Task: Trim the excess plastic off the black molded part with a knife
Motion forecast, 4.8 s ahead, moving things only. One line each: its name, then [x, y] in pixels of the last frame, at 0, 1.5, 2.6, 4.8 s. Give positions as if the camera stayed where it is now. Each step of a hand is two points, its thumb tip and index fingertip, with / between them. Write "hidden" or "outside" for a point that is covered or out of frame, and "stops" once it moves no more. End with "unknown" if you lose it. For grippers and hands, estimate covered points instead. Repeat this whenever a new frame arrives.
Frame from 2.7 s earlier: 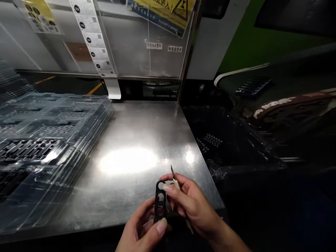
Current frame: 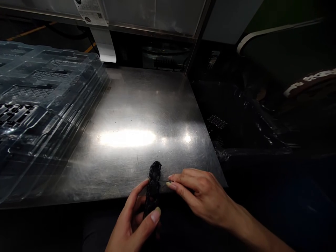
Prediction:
black molded plastic part: [153, 189] [154, 189] [152, 190] [138, 186]
slim utility knife: [173, 185] [178, 178] [172, 184] [189, 201]
left hand: [158, 203]/[148, 183] [161, 203]/[149, 183] [159, 204]/[149, 182] [133, 186]/[145, 183]
right hand: [172, 184]/[166, 184] [178, 179]/[172, 171] [171, 185]/[168, 186] [164, 200]/[159, 199]

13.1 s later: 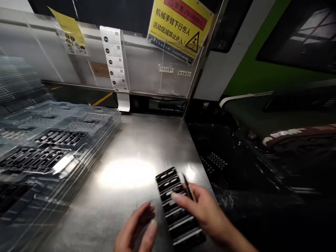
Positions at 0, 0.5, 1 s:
black molded plastic part: [178, 208] [147, 233] [150, 241]
slim utility knife: [190, 190] [176, 227] [179, 231]
right hand: [175, 190]/[174, 195] [160, 222]/[158, 228] [165, 232]/[161, 239]

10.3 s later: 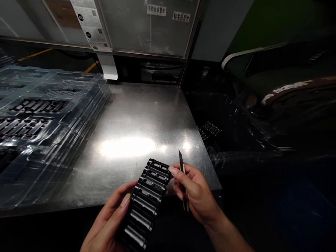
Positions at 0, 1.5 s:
left hand: [131, 192]/[134, 181] [144, 192]/[151, 186]
right hand: [171, 167]/[168, 172] [163, 170]/[158, 166]

